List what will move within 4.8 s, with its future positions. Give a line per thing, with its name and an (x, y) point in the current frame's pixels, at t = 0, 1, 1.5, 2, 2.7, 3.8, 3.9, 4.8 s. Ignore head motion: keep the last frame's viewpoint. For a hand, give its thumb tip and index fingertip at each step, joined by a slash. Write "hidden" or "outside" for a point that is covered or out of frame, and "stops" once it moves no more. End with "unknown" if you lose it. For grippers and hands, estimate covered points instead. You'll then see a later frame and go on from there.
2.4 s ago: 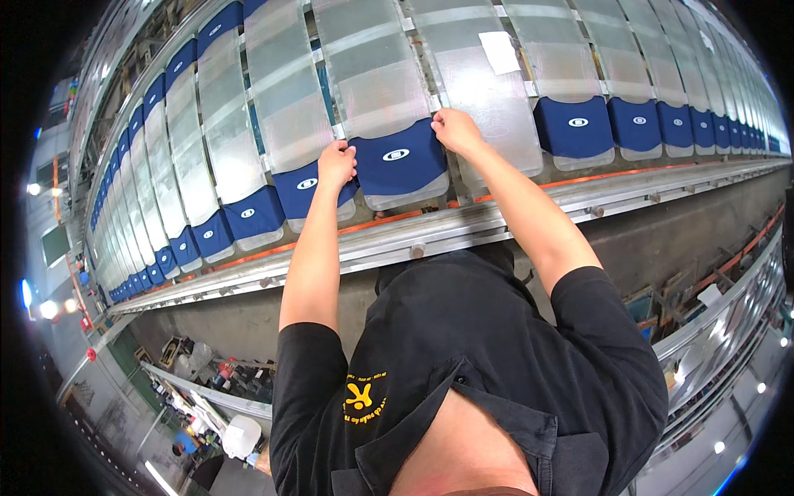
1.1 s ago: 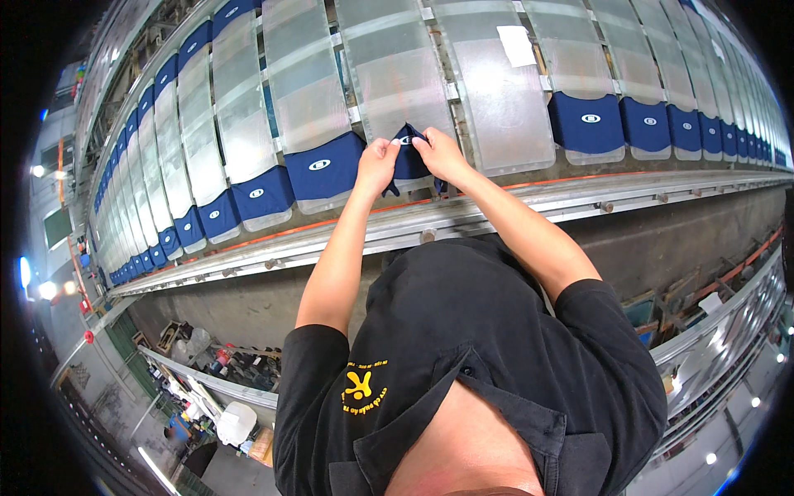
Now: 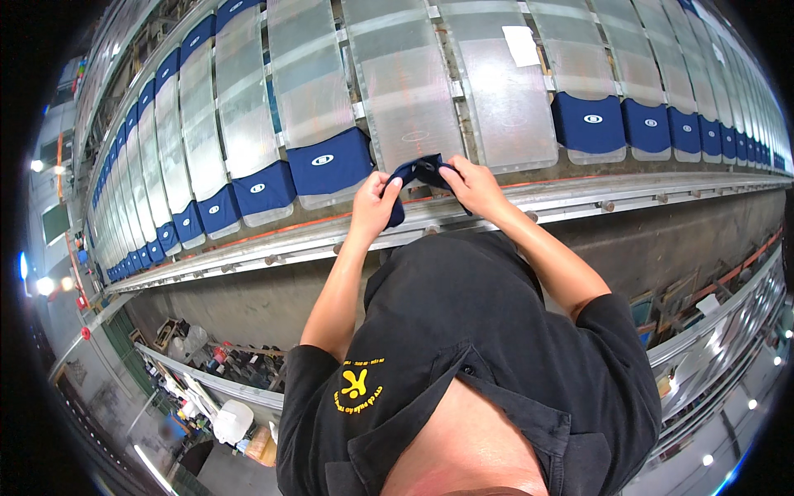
navy fabric panel with white logo: (419, 171) (417, 143) stops
white tag with navy string: (521, 46) (521, 46) (521, 46) (521, 46) (517, 47) (505, 51) (482, 45) (446, 63)
left hand: (398, 182)/(394, 187) (373, 130)/(366, 133) (378, 156)/(371, 161) (380, 166)/(391, 188) (431, 227)/(427, 226) (494, 168)/(489, 162) (485, 176)/(482, 170) (464, 101)/(441, 84)
right hand: (443, 171)/(449, 170) (451, 114)/(456, 112) (450, 155)/(454, 146) (497, 155)/(504, 148) (517, 32)/(516, 31) (509, 21)/(511, 31) (486, 16)/(486, 26) (606, 165)/(600, 167)

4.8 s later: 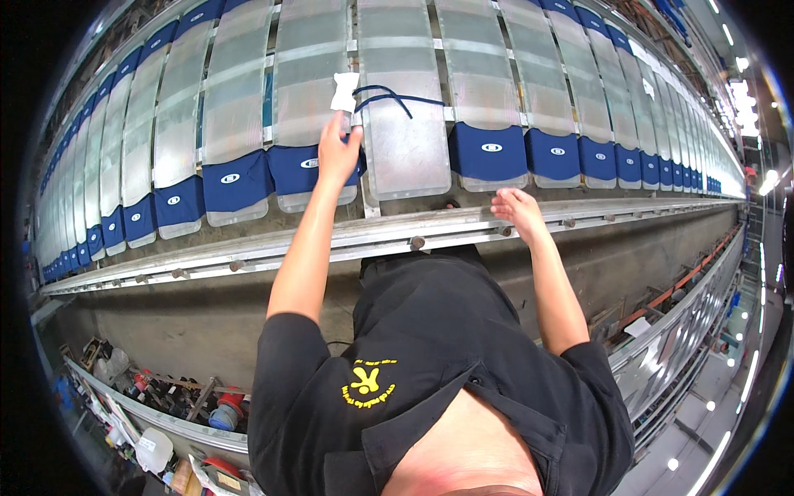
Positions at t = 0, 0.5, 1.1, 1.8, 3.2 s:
white tag with navy string: (345, 92) (331, 92) (349, 89) (382, 168) (403, 161)
left hand: (359, 130)/(341, 114) (334, 106)/(309, 102) (350, 102)/(339, 109) (389, 182)/(374, 175) (379, 162)/(365, 155)
right hand: (502, 191)/(497, 194) (554, 199)/(547, 200) (543, 195)/(537, 196) (506, 188)/(503, 189) (502, 190)/(498, 189)

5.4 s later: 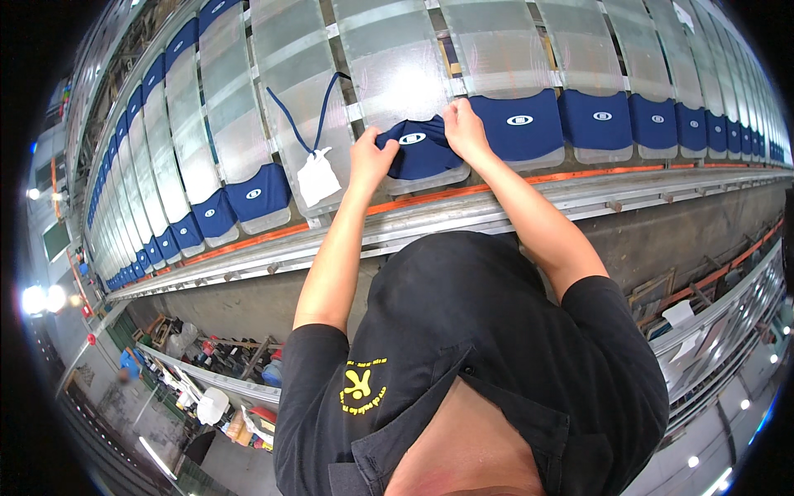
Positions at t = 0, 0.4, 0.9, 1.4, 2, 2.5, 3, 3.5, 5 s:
navy fabric panel with white logo: (416, 148) (412, 149) (411, 161) (411, 164) (422, 202) (416, 171) (415, 152) stops
left hand: (391, 141)/(383, 144) (391, 139)/(387, 149) (401, 145)/(409, 155) (405, 161)/(412, 168) (387, 213)/(379, 216) (375, 163)/(368, 167) (370, 138)/(362, 137) (376, 134)/(370, 138) (493, 119)/(478, 124)
right hand: (440, 110)/(451, 111) (428, 135)/(436, 131) (412, 143)/(417, 142) (422, 160)/(427, 154) (463, 196)/(461, 181) (458, 143)/(463, 139) (456, 111)/(461, 108) (516, 116)/(519, 112) (527, 115)/(532, 111)

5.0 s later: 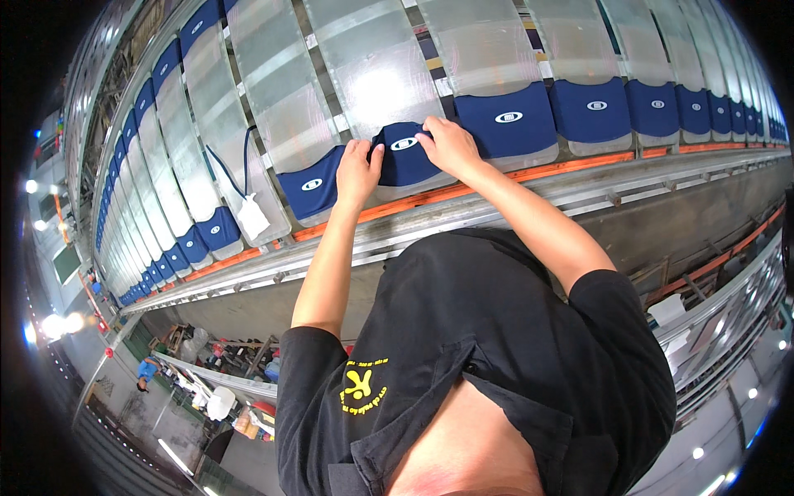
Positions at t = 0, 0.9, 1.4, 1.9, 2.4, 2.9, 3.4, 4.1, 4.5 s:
navy fabric panel with white logo: (404, 151) (400, 158) (411, 182) (411, 184) (402, 147) stops
left hand: (381, 145)/(370, 151) (399, 167)/(399, 178) (389, 201)/(387, 209) (366, 184)/(360, 186) (354, 133)/(348, 133) (410, 160)/(404, 156) (452, 103)/(435, 100) (470, 106)/(459, 114) (479, 112)/(469, 120)
right hand: (419, 133)/(429, 125) (404, 159)/(408, 154) (441, 181)/(445, 176) (449, 148)/(453, 145) (445, 103)/(449, 98) (527, 121)/(531, 115) (531, 88)/(529, 85) (528, 88)/(530, 91) (521, 96)/(523, 98)

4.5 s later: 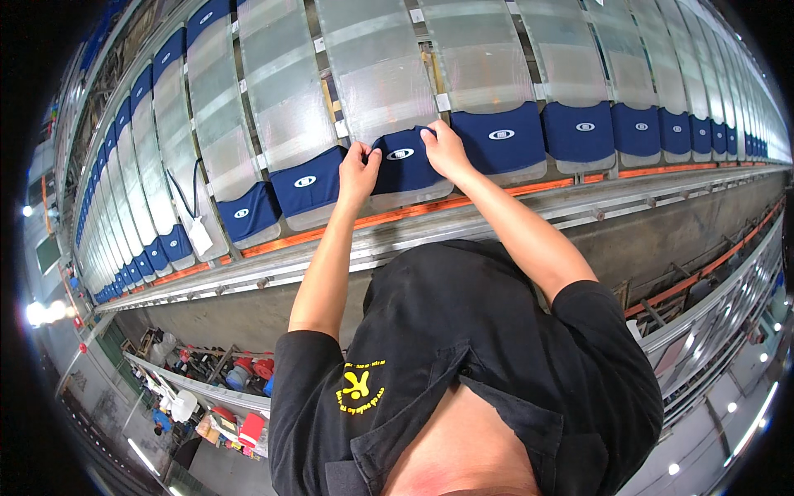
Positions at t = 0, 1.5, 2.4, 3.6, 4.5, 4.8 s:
navy fabric panel with white logo: (402, 161) (410, 212) (401, 162) stops
left hand: (377, 151)/(368, 159) (378, 211)/(376, 211) (353, 163)/(341, 160) (443, 135)/(435, 137) (455, 120)/(447, 123) (468, 126)/(453, 125)
right hand: (419, 131)/(425, 132) (444, 195)/(448, 194) (436, 125)/(441, 122) (527, 122)/(531, 120) (503, 104)/(508, 103) (513, 123)/(521, 124)

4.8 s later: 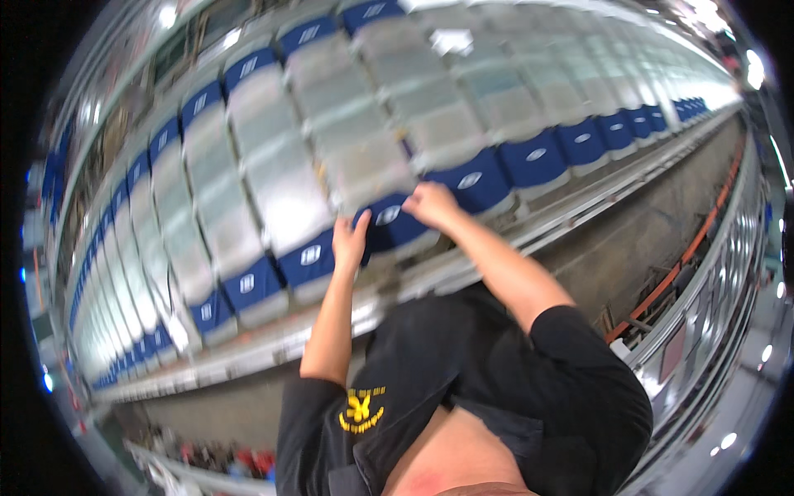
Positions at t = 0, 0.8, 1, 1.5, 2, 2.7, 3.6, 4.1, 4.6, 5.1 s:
navy fabric panel with white logo: (390, 221) (387, 220) (387, 224) (392, 232) (404, 254) (398, 236) (398, 213) stops
left hand: (364, 215)/(355, 216) (381, 214)/(388, 222) (380, 216)/(388, 223) (384, 230)/(391, 239) (376, 259)/(375, 265) (354, 230)/(349, 233) (411, 217)/(404, 218) (416, 179)/(411, 185) (435, 178)/(425, 185) (450, 176)/(442, 184)
right hand: (404, 200)/(415, 197) (388, 212)/(397, 222) (388, 215)/(397, 225) (394, 229)/(404, 236) (425, 238)/(429, 235) (425, 195)/(426, 191) (492, 175)/(495, 170) (481, 154)/(479, 158) (485, 148)/(485, 150) (487, 169)/(491, 165)

